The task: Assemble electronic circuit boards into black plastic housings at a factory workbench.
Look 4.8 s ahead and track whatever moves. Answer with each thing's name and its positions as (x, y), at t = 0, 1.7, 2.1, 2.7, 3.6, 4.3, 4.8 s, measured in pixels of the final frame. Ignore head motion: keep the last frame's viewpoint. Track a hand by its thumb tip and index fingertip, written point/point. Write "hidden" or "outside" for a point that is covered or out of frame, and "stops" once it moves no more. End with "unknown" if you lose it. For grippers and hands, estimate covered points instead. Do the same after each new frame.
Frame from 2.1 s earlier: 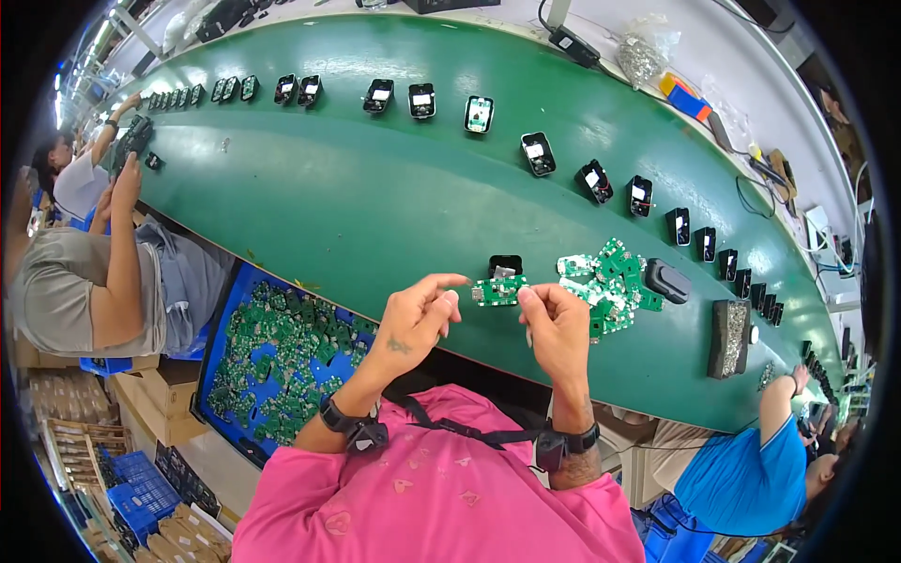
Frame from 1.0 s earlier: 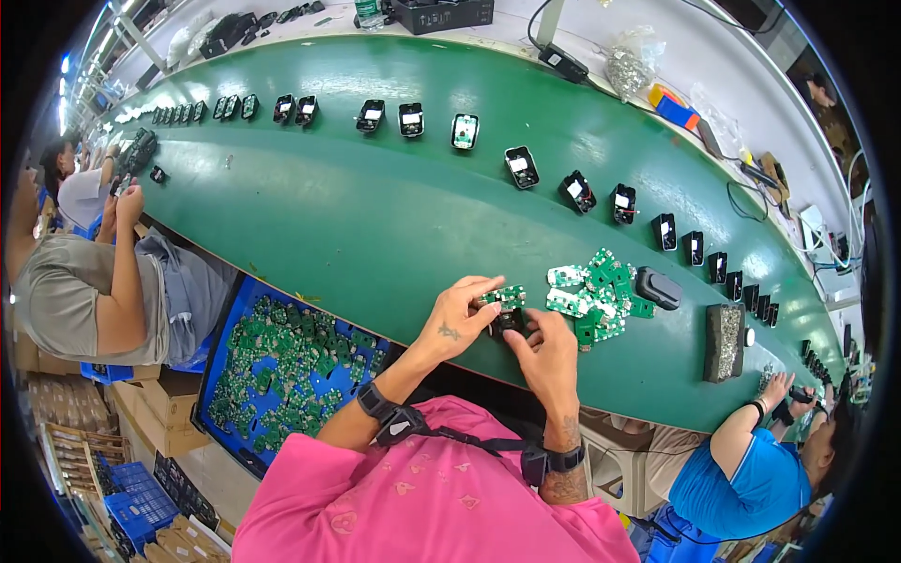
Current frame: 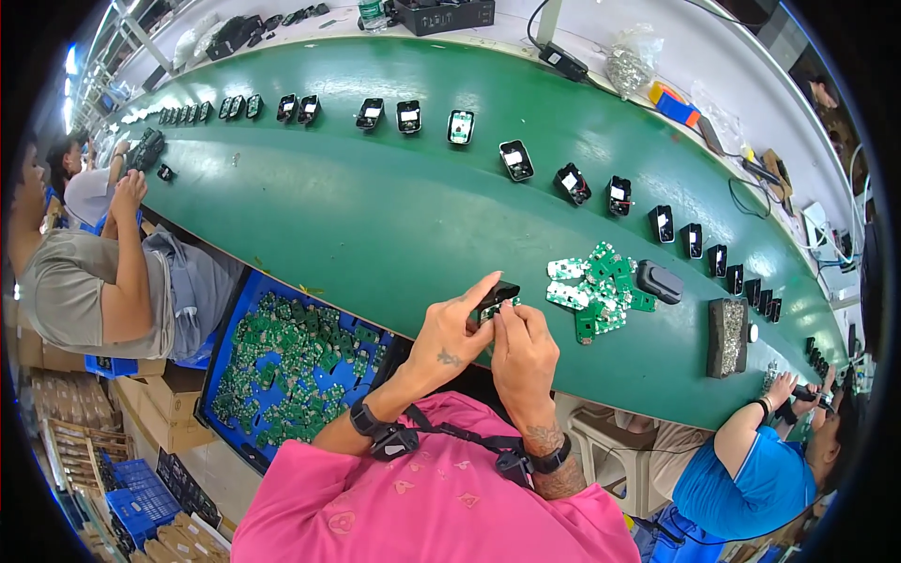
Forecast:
green circuit board: (496, 310) (507, 339) (515, 333) (519, 343) (520, 359) (522, 346) (505, 352)
black plastic housing: (494, 298) (516, 324) (513, 314) (519, 321) (527, 338) (523, 332) (505, 329)
left hand: (490, 321)/(495, 272) (512, 347)/(518, 302) (505, 344)/(510, 286) (505, 351)/(529, 300) (509, 366)/(547, 313) (515, 351)/(535, 303) (507, 322)/(521, 312)
right hand: (497, 319)/(503, 305) (521, 336)/(522, 326) (532, 346)/(536, 346) (528, 354)/(532, 351) (534, 367)/(537, 367) (536, 354)/(541, 355) (525, 349)/(527, 361)

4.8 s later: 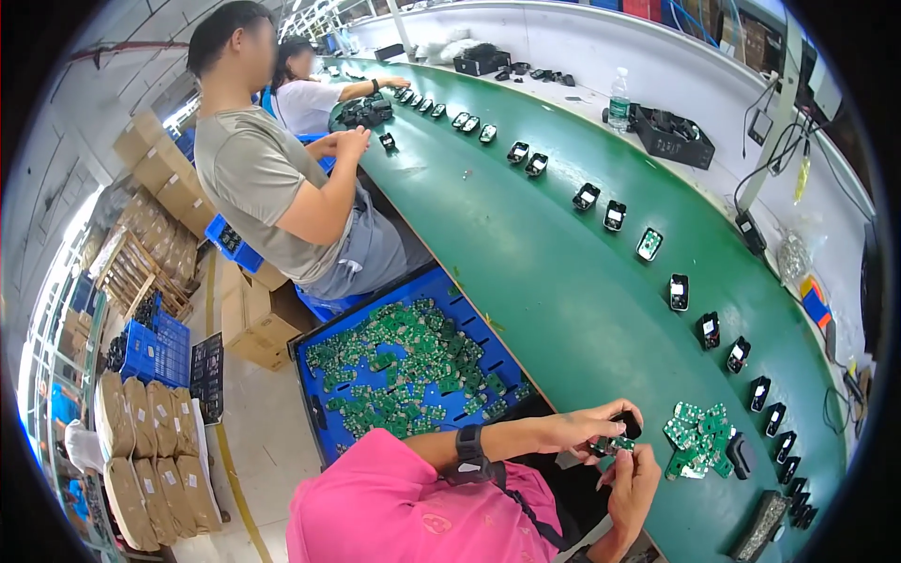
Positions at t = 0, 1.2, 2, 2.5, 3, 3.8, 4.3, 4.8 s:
green circuit board: (614, 445) (644, 447) (646, 442) (651, 435) (596, 298) (571, 171) stops
black plastic housing: (622, 428) (646, 441) (648, 438) (653, 433) (598, 298) (570, 174) stops
black plastic housing: (586, 197) (586, 197) (586, 197) (586, 197) (586, 197) (586, 197) (600, 341) (624, 402)
left hand: (628, 423)/(638, 421) (619, 439)/(654, 407) (623, 439)/(645, 415) (632, 428)/(645, 412) (583, 289)/(585, 282) (570, 208)/(593, 180) (587, 360)/(615, 311) (606, 415)/(620, 382)
right hand: (625, 451)/(621, 461) (641, 451)/(633, 460) (637, 441)/(633, 451) (646, 434)/(656, 417) (613, 392)/(630, 380) (601, 401)/(612, 397) (681, 425)/(694, 421) (663, 419)/(674, 418)

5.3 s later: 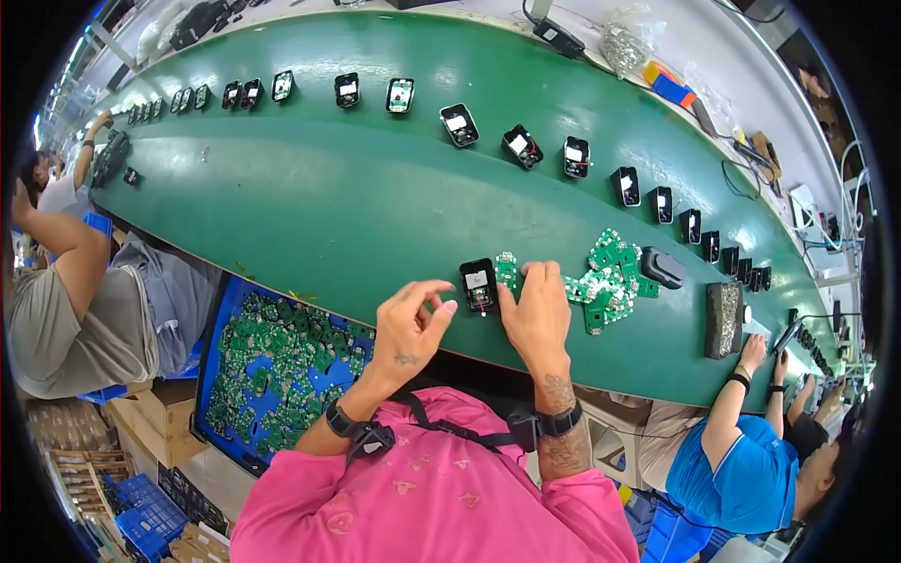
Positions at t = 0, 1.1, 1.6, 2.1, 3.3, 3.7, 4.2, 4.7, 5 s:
black plastic housing: (479, 286) (479, 286) (479, 286) (489, 283) (501, 285) (506, 289) (520, 295) (538, 315) (540, 315)
green circuit board: (507, 272) (508, 357) (492, 313) (491, 290) (504, 301) (518, 310) (537, 323) (543, 350) (545, 349)
left hand: (445, 301)/(443, 285) (497, 362)/(488, 345) (435, 322)/(426, 302) (484, 305)/(491, 265) (494, 305)/(497, 258) (500, 317)/(504, 265) (506, 327)/(522, 268) (509, 347)/(552, 299) (516, 349)/(551, 291)
right hand: (508, 286)/(529, 275) (522, 365)/(529, 352) (513, 314)/(517, 308) (511, 287)/(513, 283) (512, 315)/(518, 295) (519, 323)/(515, 317) (532, 335)/(536, 333) (542, 351)/(543, 348) (544, 353)/(549, 353)

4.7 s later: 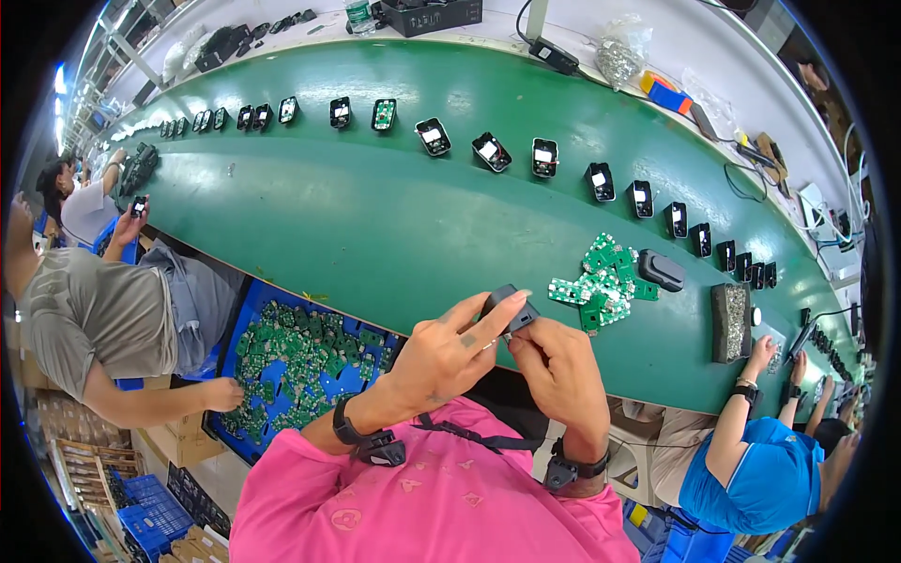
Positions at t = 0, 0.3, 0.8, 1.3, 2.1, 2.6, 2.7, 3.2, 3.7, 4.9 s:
black plastic housing: (511, 308) (514, 309) (518, 303) (527, 307) (518, 309) (520, 309) (524, 307) (541, 319) (535, 323) (540, 318)
green circuit board: (504, 335) (505, 334) (513, 325) (523, 332) (522, 324) (512, 326) (518, 321) (539, 333) (530, 327) (538, 319)
left hand: (486, 341)/(519, 291) (493, 343)/(519, 284) (500, 337)/(516, 270) (506, 340)/(532, 285) (505, 339)/(521, 288) (522, 342)/(518, 282) (525, 334)/(521, 281) (534, 336)/(548, 286) (515, 327)/(535, 284) (527, 315)/(535, 285)
right hand: (517, 343)/(519, 342) (519, 345)/(526, 347) (527, 335)/(527, 340) (527, 341)/(530, 346) (523, 338)/(525, 337) (536, 336)/(543, 336) (532, 338)/(538, 337) (553, 318)/(550, 332) (544, 318)/(549, 330) (548, 321)/(550, 347)

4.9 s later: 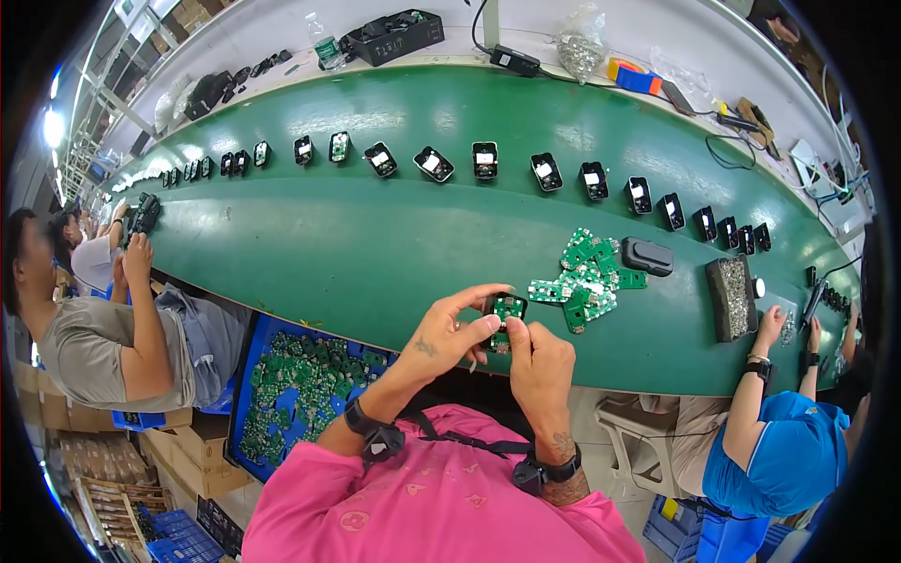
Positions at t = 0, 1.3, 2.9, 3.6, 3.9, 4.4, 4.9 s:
black plastic housing: (505, 318) (510, 325) (508, 337) (521, 334) (519, 344) stops
green circuit board: (505, 320) (510, 328) (512, 340) (538, 344) (540, 348) (515, 364) (521, 351)
left hand: (491, 316)/(500, 287) (499, 317)/(511, 290) (507, 340)/(521, 311) (514, 335)/(528, 301) (519, 357)/(532, 311) (514, 356)/(533, 313) (510, 355)/(530, 317)
right hand: (514, 320)/(523, 347) (522, 335)/(528, 349) (530, 350)/(524, 359) (554, 355)/(544, 366) (554, 361)/(545, 372) (529, 371)/(527, 380) (530, 357)/(533, 368)

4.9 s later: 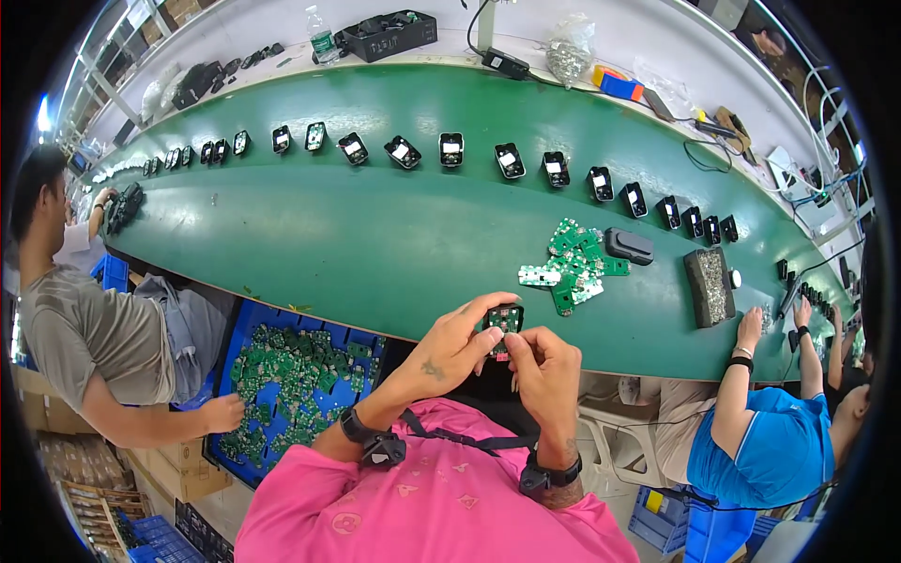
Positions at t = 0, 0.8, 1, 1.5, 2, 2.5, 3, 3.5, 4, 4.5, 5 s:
black plastic housing: (503, 327) (492, 316) (491, 317) (472, 296) (391, 245) (272, 159) (264, 142) (266, 139) stops
green circuit board: (503, 329) (492, 318) (491, 319) (472, 297) (389, 237) (272, 158) (263, 140) (266, 137) stops
black plastic housing: (280, 138) (280, 138) (280, 138) (280, 138) (280, 138) (280, 138) (280, 138) (271, 139) (468, 287) (471, 276) (471, 276)
green circuit board: (536, 276) (536, 276) (536, 276) (536, 276) (536, 276) (536, 276) (536, 276) (536, 276) (536, 276) (533, 276) (507, 320)
left hand: (492, 332)/(511, 296) (485, 317)/(499, 297) (483, 313)/(491, 290) (469, 299)/(477, 279) (402, 246)/(416, 255) (266, 158)/(266, 166) (258, 142)/(252, 140) (281, 155)/(272, 125) (472, 319)/(467, 257) (501, 354)/(506, 337) (495, 334)/(491, 337)
right hand: (511, 336)/(514, 348) (504, 325)/(508, 319) (499, 323)/(501, 313) (487, 293)/(484, 298) (452, 297)/(457, 289) (450, 295)/(457, 295) (457, 304)/(464, 305) (450, 295)/(457, 296) (561, 303)/(569, 277) (543, 296)/(553, 269) (515, 327)/(516, 320)

